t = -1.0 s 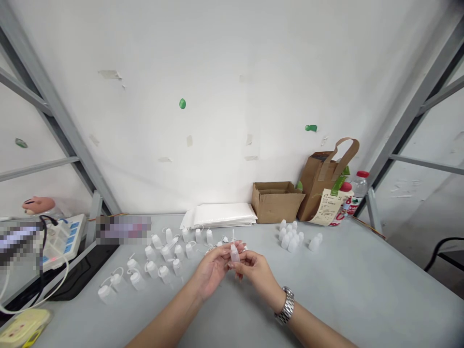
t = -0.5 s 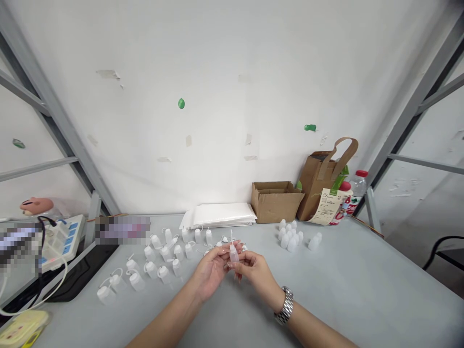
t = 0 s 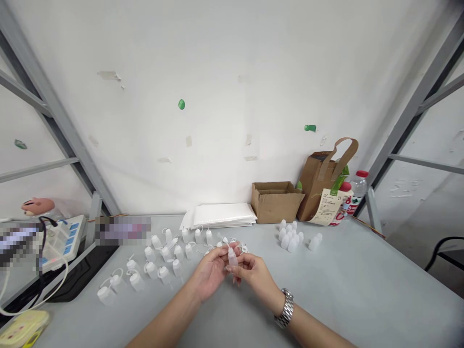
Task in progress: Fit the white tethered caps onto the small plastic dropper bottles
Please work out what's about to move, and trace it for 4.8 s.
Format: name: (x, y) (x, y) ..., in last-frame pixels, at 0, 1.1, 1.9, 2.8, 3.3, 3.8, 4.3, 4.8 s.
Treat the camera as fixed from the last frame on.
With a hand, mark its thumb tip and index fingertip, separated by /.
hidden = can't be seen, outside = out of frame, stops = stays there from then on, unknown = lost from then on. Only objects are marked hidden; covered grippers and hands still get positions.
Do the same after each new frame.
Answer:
small translucent dropper bottle: (233, 258) (234, 252) (236, 253) (245, 243) (243, 243) (239, 250) (237, 256) (234, 253)
white tether strap with ring: (227, 243) (224, 233) (234, 233) (245, 228) (242, 228) (234, 230) (227, 236) (224, 236)
white needle-tip cap: hidden hidden hidden hidden (229, 256) (229, 244) stops
left hand: (228, 250)/(236, 243) (237, 251)/(237, 241) (232, 248)/(241, 239) (229, 259)/(232, 258) (229, 258)/(230, 256) (227, 243)/(226, 243) (231, 245)/(231, 245) (230, 245)/(232, 243)
right hand: (226, 268)/(231, 269) (232, 260)/(232, 252) (233, 261)/(238, 261) (242, 250)/(245, 248) (241, 251)/(244, 249) (237, 256)/(240, 252) (238, 263)/(239, 262) (237, 256)/(237, 267)

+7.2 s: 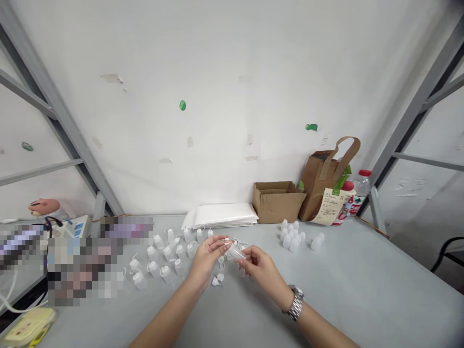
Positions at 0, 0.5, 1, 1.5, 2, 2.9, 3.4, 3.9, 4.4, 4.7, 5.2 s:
left hand: (230, 243)/(228, 237) (232, 244)/(226, 236) (232, 245)/(227, 239) (234, 247)/(230, 238) (230, 244)/(231, 245) (220, 233)/(222, 233) (219, 233)/(224, 236) (223, 239)/(223, 239) stops

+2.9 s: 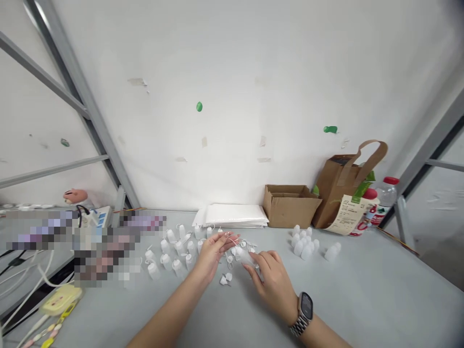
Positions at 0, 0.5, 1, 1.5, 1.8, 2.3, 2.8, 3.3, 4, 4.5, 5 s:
small translucent dropper bottle: (245, 257) (245, 255) (244, 258) (244, 259) (245, 259) (245, 258) (244, 258) (241, 258) (238, 258) (248, 248) (270, 224)
white tether strap with ring: hidden hidden hidden hidden hidden hidden hidden hidden hidden (241, 237) (269, 214)
white needle-tip cap: (239, 250) (240, 246) (238, 250) (238, 252) (238, 252) (238, 252) (239, 253) (236, 251) (234, 250) (244, 240) (270, 219)
left hand: (230, 233)/(232, 233) (229, 233)/(233, 236) (232, 239)/(233, 239) (231, 239)/(234, 238) (232, 239)/(233, 239) (233, 238)/(233, 241) (238, 243)/(235, 248) (237, 240)/(237, 245) (238, 239)/(239, 242) (227, 232)/(235, 233) (229, 237)/(233, 235)
right hand: (249, 265)/(247, 257) (251, 262)/(250, 256) (249, 265)/(247, 260) (248, 266)/(246, 261) (249, 266)/(246, 261) (249, 265)/(246, 263) (252, 265)/(247, 261) (249, 265)/(247, 260) (248, 266)/(248, 261) (255, 257)/(252, 246) (267, 228)/(271, 230)

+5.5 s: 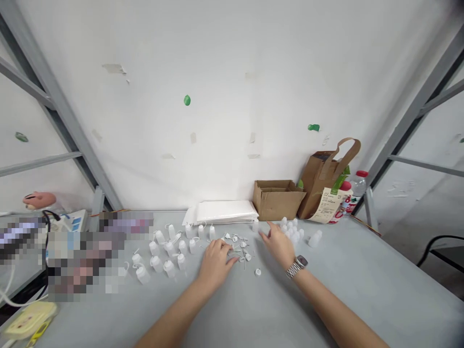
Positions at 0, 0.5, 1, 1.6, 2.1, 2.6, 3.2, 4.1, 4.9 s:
small translucent dropper bottle: hidden (285, 239) (273, 245) (248, 241) (241, 243) (242, 246) (242, 246) (240, 250) (240, 251)
left hand: (234, 255)/(234, 252) (230, 253)/(231, 255) (228, 243)/(232, 238) (230, 242)/(236, 239) (228, 240)/(234, 237) (233, 243)/(238, 239) (236, 241)/(238, 240) (234, 242)/(238, 240) (234, 244)/(243, 240)
right hand: (264, 231)/(267, 224) (287, 233)/(289, 234) (271, 237)/(272, 241) (245, 233)/(241, 233) (242, 247)/(239, 247) (243, 248)/(240, 245) (242, 250)/(239, 248) (237, 253)/(235, 252) (239, 254)/(236, 254)

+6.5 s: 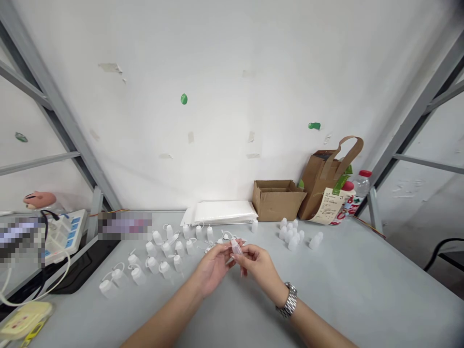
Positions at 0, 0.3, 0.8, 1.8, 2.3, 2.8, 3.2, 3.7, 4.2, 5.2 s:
small translucent dropper bottle: (236, 249) (236, 249) (234, 251) (234, 248) (235, 250) (242, 240) (249, 235) (243, 239) (241, 242) (235, 248)
white tether strap with ring: (228, 233) (228, 233) (227, 234) (230, 229) (231, 230) (240, 225) (247, 222) (240, 224) (238, 226) (224, 233)
left hand: (230, 245)/(240, 242) (229, 247)/(238, 242) (228, 246)/(238, 237) (234, 243)/(237, 234) (231, 245)/(240, 239) (228, 239)/(234, 234) (219, 253)/(230, 244) (224, 253)/(232, 251) (219, 253)/(230, 250) (227, 238)/(228, 237)
right hand: (232, 253)/(235, 257) (235, 255)/(232, 259) (234, 257)/(231, 263) (231, 256)/(231, 256) (231, 256)/(236, 259) (238, 248)/(241, 250) (244, 242)/(245, 244) (240, 248)/(241, 248) (238, 249)/(237, 248) (236, 254)/(237, 267)

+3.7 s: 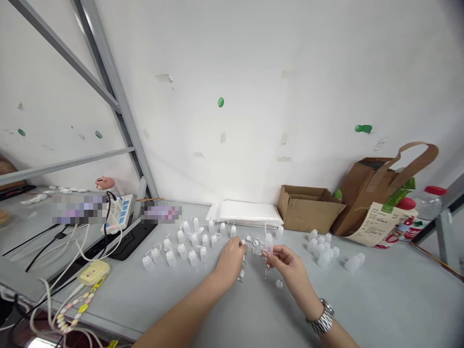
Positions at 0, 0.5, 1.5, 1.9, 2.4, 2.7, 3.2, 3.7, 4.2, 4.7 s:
small translucent dropper bottle: (269, 244) (266, 247) (261, 252) (260, 254) (259, 257) (260, 256) (259, 255) (261, 255) (263, 253) (261, 251)
white tether strap with ring: (266, 228) (264, 229) (249, 234) (246, 237) (247, 243) (243, 240) (250, 234) (253, 233) (249, 237) (253, 238)
white needle-tip cap: (242, 244) (243, 242) (254, 242) (256, 245) (255, 248) (255, 247) stops
left hand: (246, 254)/(254, 254) (241, 253)/(252, 252) (253, 239)/(253, 239) (253, 241)/(253, 240) stops
right hand: (265, 252)/(265, 253) (263, 252)/(261, 251) (261, 257)/(261, 271) (259, 257)/(258, 265) (255, 262)/(258, 264) (266, 255)/(260, 266) (258, 258)/(261, 257) (267, 252)/(260, 263) (268, 249)/(261, 264) (267, 250)/(265, 262)

